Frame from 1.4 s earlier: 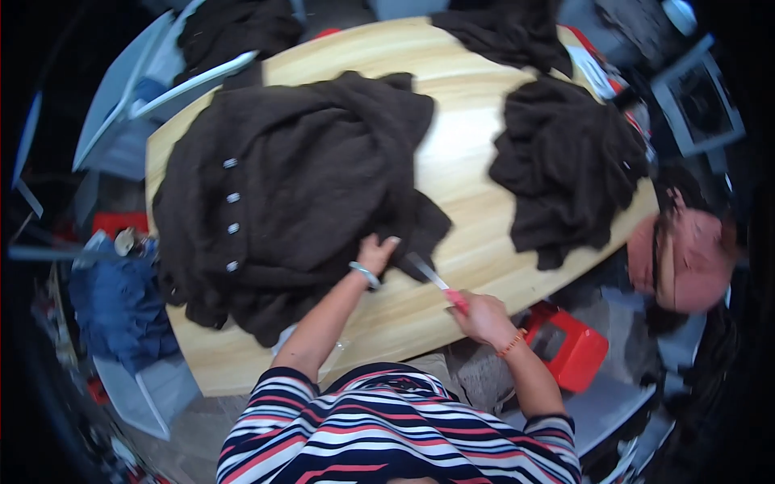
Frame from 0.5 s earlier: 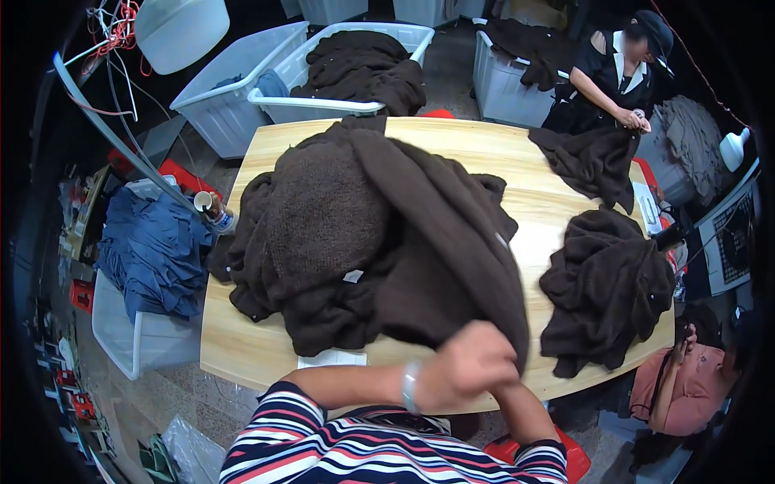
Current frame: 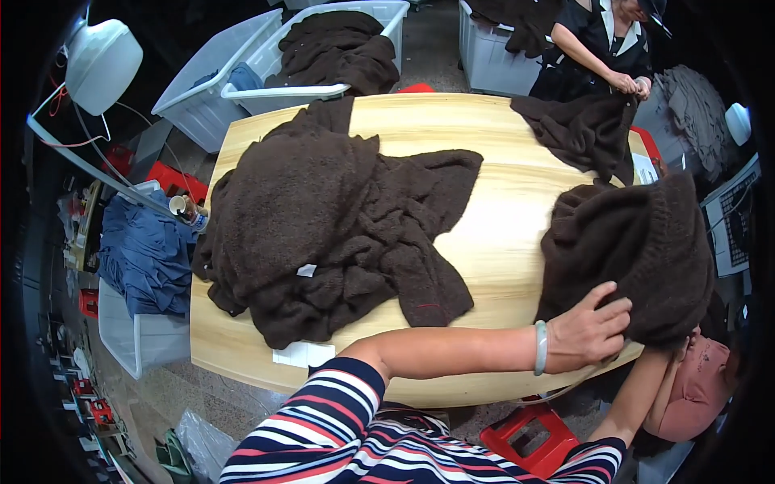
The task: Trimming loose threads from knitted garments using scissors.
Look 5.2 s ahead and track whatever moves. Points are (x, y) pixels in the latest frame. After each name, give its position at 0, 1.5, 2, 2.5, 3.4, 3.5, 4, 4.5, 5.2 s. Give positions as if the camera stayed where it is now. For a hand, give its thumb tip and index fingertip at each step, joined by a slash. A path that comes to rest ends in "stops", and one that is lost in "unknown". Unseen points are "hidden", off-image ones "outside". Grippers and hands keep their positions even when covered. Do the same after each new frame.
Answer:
red-handled trimming tool with cord: hidden (384, 277) (370, 331) (452, 359) (356, 359) (333, 352) (375, 352) (371, 348) (357, 349)
dark brown knitted cardigan: (630, 254) (548, 273) stops
dark brown knitted cardigan: (297, 212) (360, 288) (347, 309) (359, 313) (353, 312) (353, 312) (355, 311) (359, 310) (361, 307)
left hand: (602, 346)/(610, 336) (311, 370)/(305, 353) (316, 366)/(303, 347) (289, 354)/(267, 355) (325, 337)/(307, 320) (325, 337)/(310, 321) (321, 333)/(311, 317) (299, 339)/(298, 339) (275, 323)/(266, 322)
right hand: (560, 365)/(559, 351) (387, 303)/(380, 269) (383, 346)/(372, 320) (463, 379)/(454, 359) (364, 371)/(358, 354) (340, 363)/(339, 349) (383, 364)/(389, 347) (381, 361)/(383, 348) (368, 363)/(372, 351)

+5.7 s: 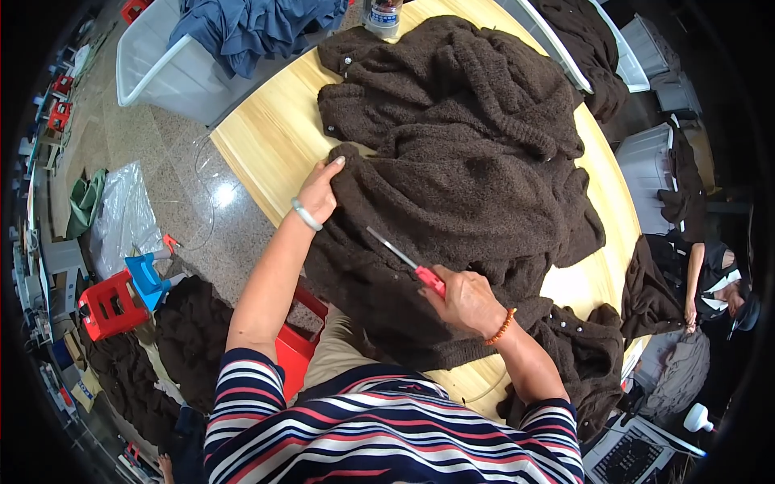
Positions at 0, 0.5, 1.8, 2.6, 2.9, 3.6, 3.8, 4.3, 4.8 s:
red-handled trimming tool with cord: (417, 269) (435, 281) (443, 310) (430, 264) (431, 359) (437, 316) (459, 335) (458, 326) (443, 315)
dark brown knitted cardigan: (436, 236) (424, 245) (419, 251) (417, 248) (422, 256) (428, 259) (427, 259) (427, 253) (417, 259)
left hand: (344, 159)/(347, 153) (355, 188)/(354, 192) (395, 301)/(398, 279) (369, 266)/(358, 237) (367, 264)/(355, 239) (407, 311)/(412, 293) (407, 311)/(411, 295) (337, 235)/(324, 216) (364, 262)/(358, 234)
right hand: (427, 290)/(438, 279) (440, 302)/(451, 290) (451, 330)/(460, 317) (435, 291)/(437, 269) (442, 373)/(442, 352) (447, 335)/(459, 328) (465, 353)/(475, 343) (461, 345)/(470, 336) (447, 335)/(457, 326)

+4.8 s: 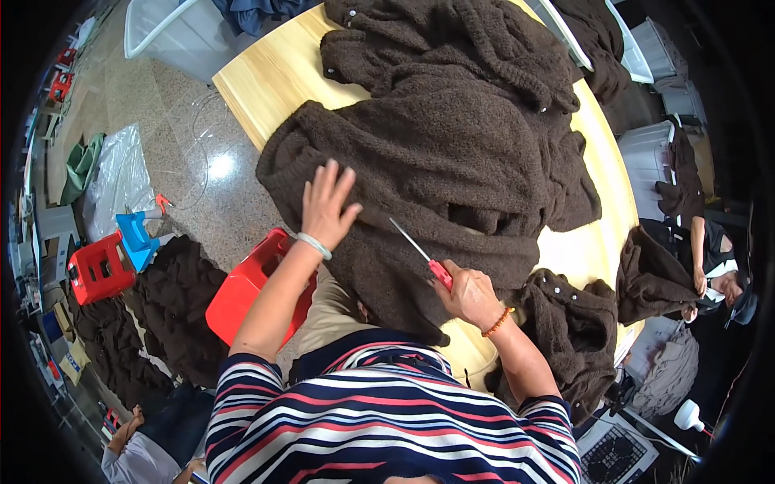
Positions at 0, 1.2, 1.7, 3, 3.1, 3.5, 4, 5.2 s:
red-handled trimming tool with cord: (431, 261) hidden hidden (533, 306) (534, 294) (484, 191) (485, 344) (517, 290)
dark brown knitted cardigan: (406, 194) (496, 291) (606, 357) (582, 337) stops
dark brown knitted cardigan: hidden hidden (584, 222) (489, 233) (493, 239) (483, 257) (487, 277) (535, 306)
left hand: (351, 204)/(347, 173) (438, 391)/(455, 384) (522, 411)/(546, 409) (437, 320)/(439, 320) (436, 318)/(438, 317) (395, 287)/(416, 263) (393, 279)/(433, 262) (409, 225)/(416, 211)
right hand: (435, 283)/(446, 275) (430, 302)/(424, 282) (578, 408)/(579, 411) (522, 323)/(536, 306) (522, 314)/(536, 295) (483, 220)/(490, 196) (477, 362)/(489, 343) (505, 304)/(516, 292)

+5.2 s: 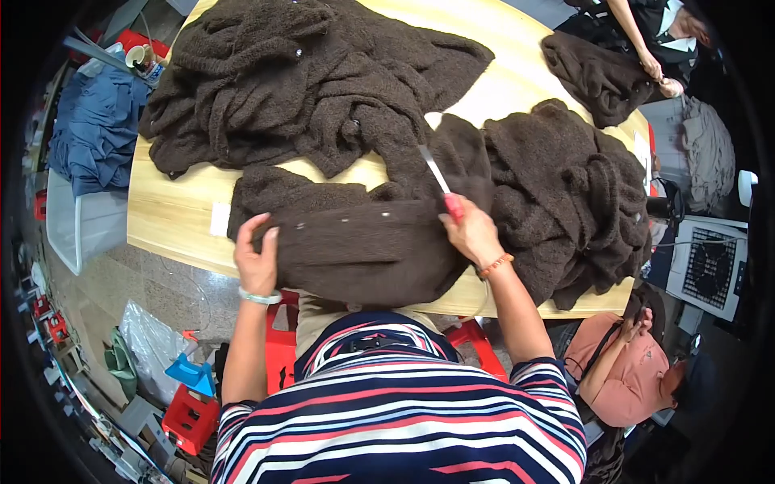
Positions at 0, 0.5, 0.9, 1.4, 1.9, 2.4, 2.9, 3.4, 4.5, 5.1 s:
red-handled trimming tool with cord: (447, 195) (443, 244) (392, 242) (419, 226) (383, 223) (377, 242) (354, 256) (340, 247) (384, 235) (399, 225)
dark brown knitted cardigan: (369, 236) (337, 233) (334, 231) (331, 227) (333, 226) (329, 223) (320, 230) (321, 228) (339, 225) (331, 221)
left hand: (284, 232)/(279, 217) (381, 258)/(382, 229) (381, 256)/(384, 228) (383, 245)/(386, 221) (383, 239)/(387, 216) (323, 236)/(316, 214) (289, 224)/(285, 207) (293, 224)/(290, 221) (338, 206)/(332, 199) (300, 215)/(299, 198)
right hand: (442, 218)/(449, 196) (446, 262)/(445, 236) (406, 259)/(410, 245) (424, 244)/(433, 232) (396, 239)/(406, 228) (390, 257)/(395, 243) (369, 269)/(376, 256) (356, 260)/(368, 253) (397, 249)/(408, 242) (405, 246)/(411, 234)

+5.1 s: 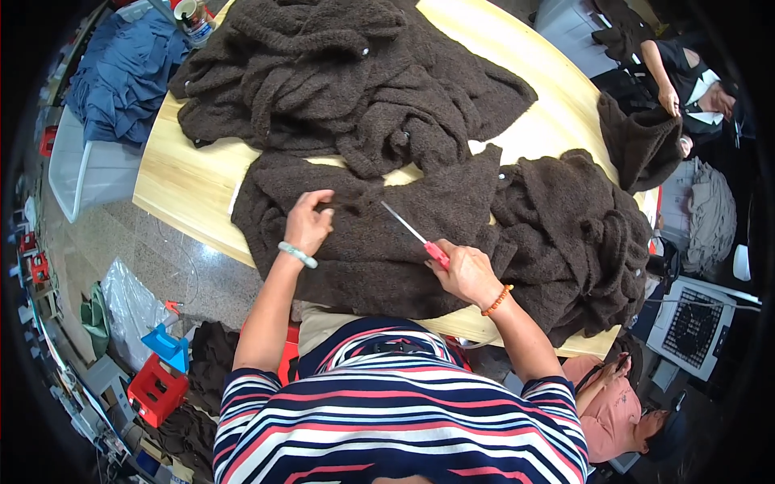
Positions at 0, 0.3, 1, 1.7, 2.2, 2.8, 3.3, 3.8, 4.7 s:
red-handled trimming tool with cord: (427, 243) (412, 247) (365, 261) (382, 180) (361, 146) (364, 155) (602, 172) (500, 235) (396, 256)
dark brown knitted cardigan: (375, 230) (370, 235) (362, 231) (360, 240) (346, 235) (355, 232) (385, 223) (379, 231) (384, 221)
left hand: (326, 213)/(329, 196) (310, 228)/(308, 215) (318, 234)/(311, 235) (256, 198)/(248, 186) (231, 205)/(224, 196) (239, 233)/(230, 212) (229, 230)/(231, 208) (368, 272)/(365, 242) (374, 269)/(372, 243)
right hand: (430, 265)/(437, 254) (419, 267)/(425, 255) (384, 273)/(395, 265) (383, 209)/(382, 185) (373, 170)/(373, 157) (364, 179)/(374, 167) (586, 189)/(590, 176) (494, 254)/(498, 236) (404, 271)/(410, 257)

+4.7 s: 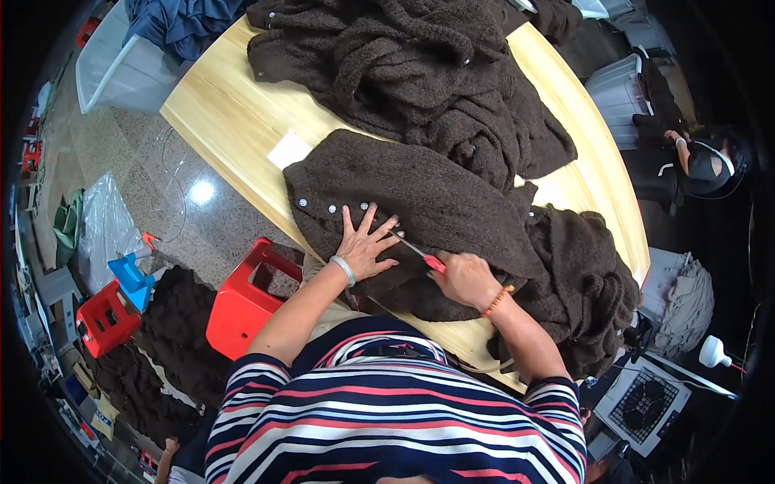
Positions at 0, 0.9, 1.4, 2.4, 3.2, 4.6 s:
red-handled trimming tool with cord: (426, 257) (394, 257) (380, 243) (390, 247) (424, 262) (666, 302)
dark brown knitted cardigan: (418, 220) (415, 218) (416, 218) (419, 218) (414, 218) (638, 325)
left hand: (393, 263)/(398, 237) (315, 205)/(314, 197) (316, 195)/(312, 187) (330, 198)/(334, 199) (376, 234)/(381, 204) (553, 359)/(587, 353)
right hand: (430, 273)/(438, 261) (401, 271)/(409, 261) (384, 259)/(391, 251) (399, 261)/(406, 256) (431, 278)/(440, 274) (603, 351)/(623, 360)

